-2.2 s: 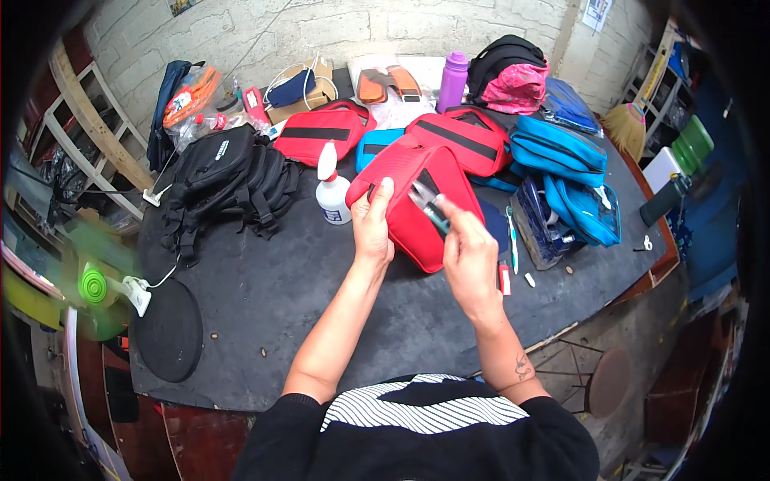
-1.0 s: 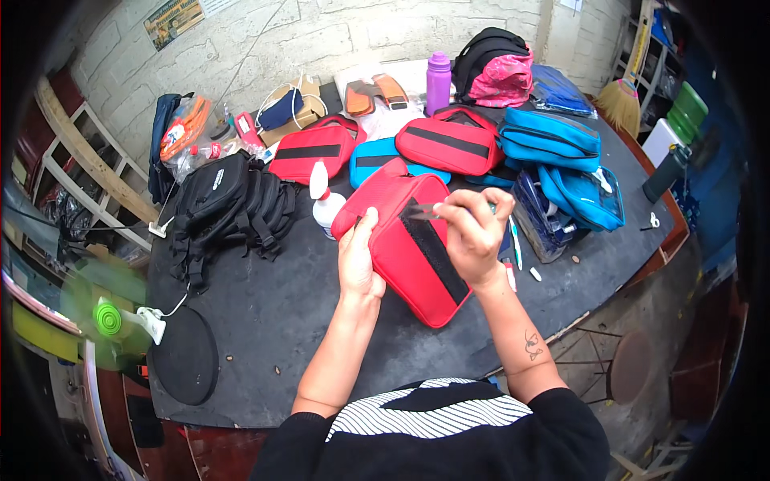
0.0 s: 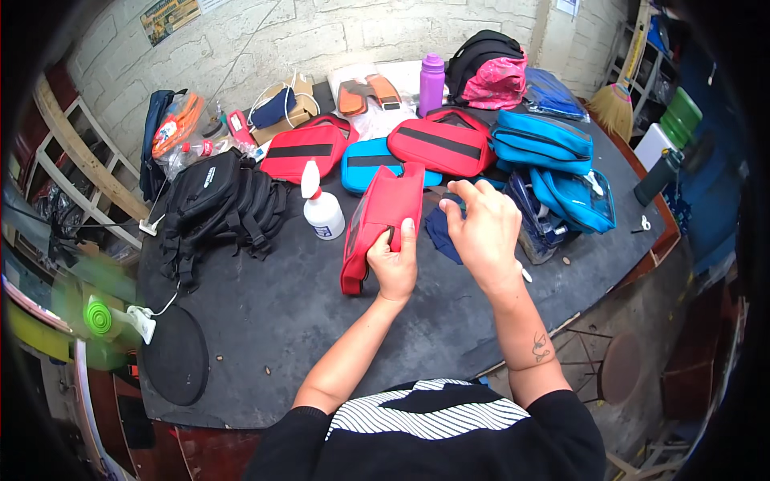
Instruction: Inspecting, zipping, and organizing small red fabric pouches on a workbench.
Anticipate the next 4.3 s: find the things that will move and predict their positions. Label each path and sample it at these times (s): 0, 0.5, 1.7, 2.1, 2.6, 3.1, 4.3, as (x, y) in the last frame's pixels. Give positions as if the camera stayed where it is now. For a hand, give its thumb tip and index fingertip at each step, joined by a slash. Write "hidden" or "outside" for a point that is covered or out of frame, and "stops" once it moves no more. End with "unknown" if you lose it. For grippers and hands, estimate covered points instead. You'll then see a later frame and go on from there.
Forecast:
red pouch with clear lid: (380, 222) (383, 222) (425, 196) (409, 232) (391, 227) (370, 268) (418, 231)
green thread snips: (450, 196) (464, 195) hidden (462, 221) (473, 217) (493, 252) (493, 252)
left hand: (408, 219)/(411, 226) (403, 221)/(406, 227) (365, 205)/(379, 196) (326, 195)/(337, 191) (344, 261)/(344, 227) (339, 305)/(337, 260) (308, 340)/(290, 347)
right hand: (447, 203)/(457, 196) (432, 200)/(436, 197) (478, 189)/(458, 189) (458, 193)/(445, 191) (465, 196)/(466, 195) (496, 250)/(509, 239) (501, 192)/(514, 168)

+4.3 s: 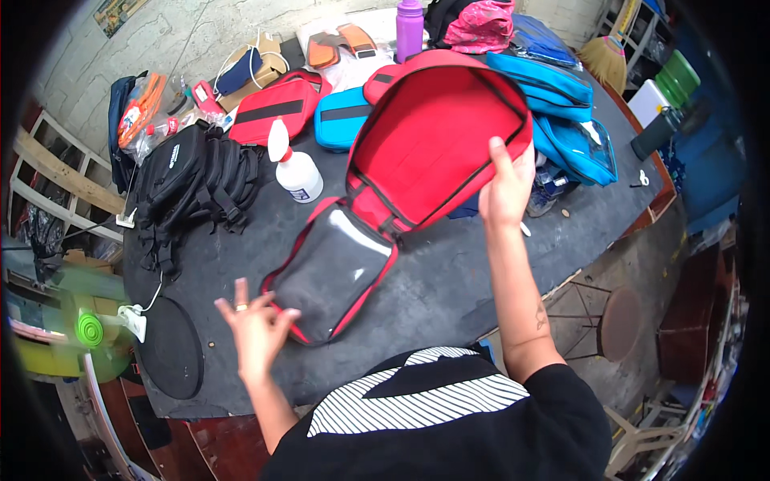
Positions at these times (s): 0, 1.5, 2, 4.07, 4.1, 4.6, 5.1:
red pouch with clear lid: (403, 186) (371, 222) (374, 224) (377, 218) (377, 218) (378, 213) (371, 199)
left hand: (295, 316)/(278, 325) (334, 213)/(338, 182) (343, 210)/(350, 185) (349, 213)/(354, 180) (349, 213)/(355, 180) (347, 211)/(352, 177) (348, 202)/(329, 166)
right hand: (497, 139)/(510, 112) (481, 222)/(487, 214) (371, 238)/(381, 226) (367, 223)/(382, 212) (367, 223)/(381, 212) (361, 229)/(363, 203) (368, 250)/(380, 225)

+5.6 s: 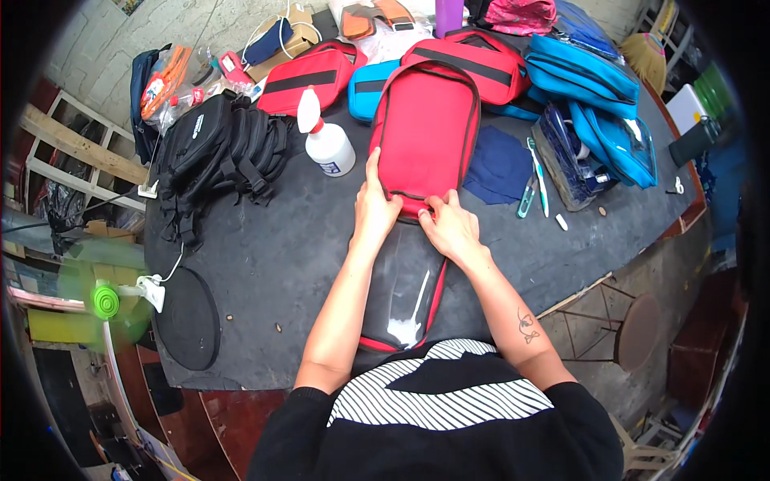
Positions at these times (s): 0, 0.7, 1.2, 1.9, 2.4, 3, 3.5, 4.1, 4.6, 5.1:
red pouch with clear lid: (416, 192) (417, 199) (420, 187) (421, 200) (426, 200) (413, 205) (424, 191) (426, 188) (425, 194) (432, 193)
red lighter: hidden hidden hidden hidden hidden (466, 226) (435, 212) (423, 203) (454, 209) (450, 211)
left hand: (399, 198)/(374, 151) (406, 194)/(374, 145) (410, 186)/(373, 143) (418, 187)/(384, 171) (424, 190)/(395, 174) (385, 218)/(375, 195) (394, 190)/(388, 188) (401, 185)/(392, 173) (397, 189)/(389, 171) (407, 198)/(400, 172)
right hand: (424, 212)/(432, 205) (422, 233)/(425, 214) (421, 224)/(429, 206) (433, 214)/(451, 211) (436, 218)/(452, 214) (449, 234)/(464, 212) (424, 216)/(437, 201) (426, 204)/(435, 190) (441, 210)/(457, 198) (449, 215)/(459, 198)

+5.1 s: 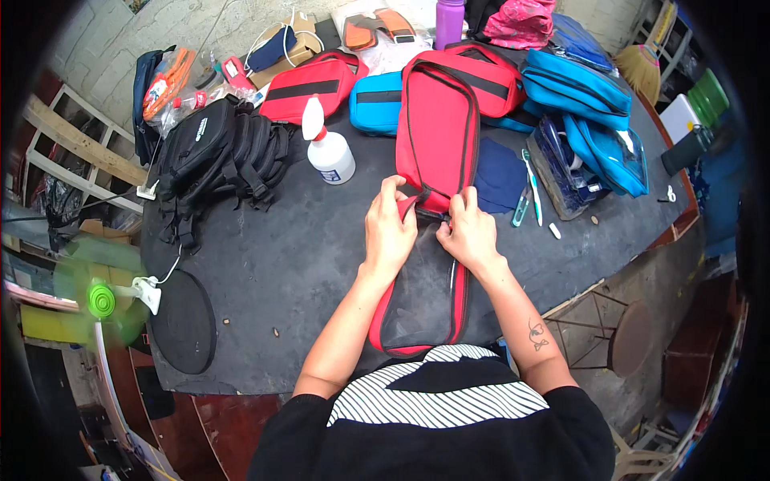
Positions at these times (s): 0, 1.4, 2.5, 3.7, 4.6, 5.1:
green thread snips: (520, 208) (520, 208) (520, 208) hidden (429, 209) (426, 207)
red lighter: (446, 220) (431, 238) (432, 206) (504, 191) (513, 182) (513, 182)
left hand: (405, 206)/(400, 181) (404, 199)/(393, 195) (409, 207)/(396, 199) (407, 208)/(411, 201) (406, 206)/(408, 204) (402, 202)/(403, 204)
right hand: (446, 224)/(456, 207) (415, 242)/(426, 223) (427, 209)/(432, 197) (495, 181)/(508, 172) (441, 215)/(440, 202) (441, 209)/(441, 201)

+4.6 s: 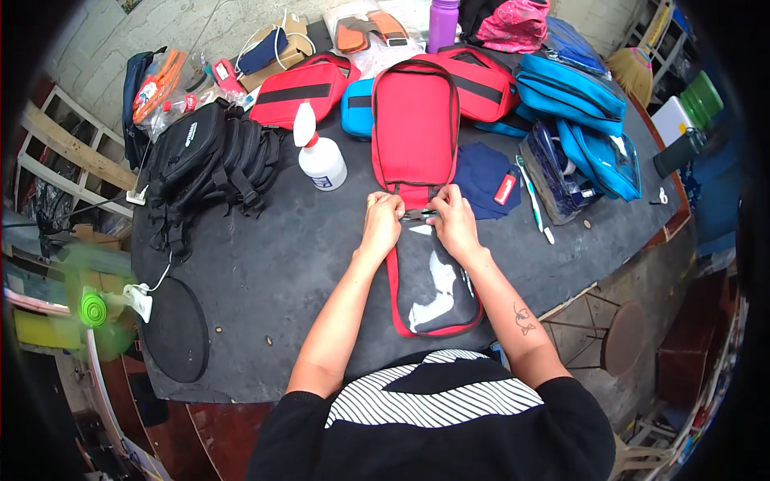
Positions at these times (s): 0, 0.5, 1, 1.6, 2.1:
green thread snips: (421, 215) (418, 213) (410, 209) (492, 214) (499, 230)
left hand: (398, 212)/(400, 210) (394, 207)/(395, 210) (390, 202)/(390, 206) (310, 225)/(293, 212) (388, 230)/(377, 198)
right hand: (433, 221)/(433, 208) (434, 215)/(433, 207) (421, 216)/(420, 204) (489, 222)/(500, 211) (482, 187)/(490, 177)

